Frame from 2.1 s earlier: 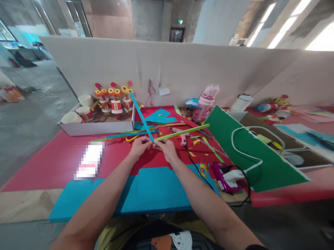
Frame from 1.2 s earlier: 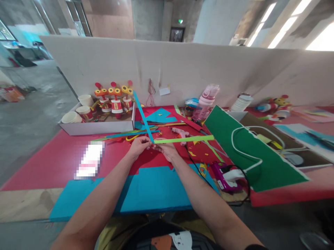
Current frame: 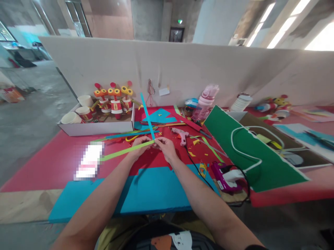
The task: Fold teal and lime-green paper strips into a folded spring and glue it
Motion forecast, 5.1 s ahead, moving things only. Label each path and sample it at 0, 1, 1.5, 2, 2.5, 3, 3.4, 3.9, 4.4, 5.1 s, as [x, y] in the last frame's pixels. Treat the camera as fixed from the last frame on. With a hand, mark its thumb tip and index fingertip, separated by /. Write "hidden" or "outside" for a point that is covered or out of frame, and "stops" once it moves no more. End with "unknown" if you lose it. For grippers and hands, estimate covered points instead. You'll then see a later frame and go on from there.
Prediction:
left hand: [154, 144]/[152, 143] [153, 141]/[151, 144] [152, 142]/[150, 144] [154, 138]/[152, 141] [152, 139]/[150, 141] [150, 137]/[148, 140] [145, 134]/[145, 136] [152, 141]/[149, 143] stops

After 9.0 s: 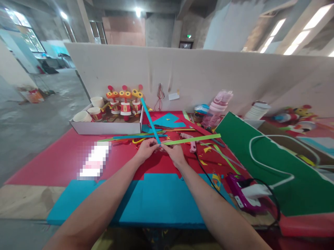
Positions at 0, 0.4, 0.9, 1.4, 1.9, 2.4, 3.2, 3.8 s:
right hand: [161, 144]/[161, 145] [161, 144]/[161, 144] [162, 144]/[161, 143] [178, 134]/[177, 138] [192, 129]/[188, 131] [190, 131]/[184, 134] [163, 143]/[162, 144] [162, 144]/[161, 144]

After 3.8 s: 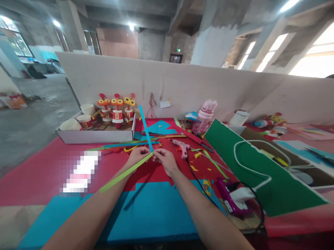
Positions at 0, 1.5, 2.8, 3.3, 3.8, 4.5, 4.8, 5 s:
joined teal and lime-green paper strips: [152, 153] [152, 153] [154, 155] [155, 157] [161, 151] [153, 154] stops
left hand: [154, 152]/[151, 155] [153, 151]/[151, 154] [143, 144]/[144, 142] [141, 143]/[143, 145] [125, 135]/[127, 133] [152, 151]/[151, 152] stops
right hand: [154, 152]/[153, 152] [152, 153]/[153, 155] [153, 154]/[155, 156] [154, 156]/[155, 158] [160, 150]/[160, 151] [153, 153]/[154, 154] stops

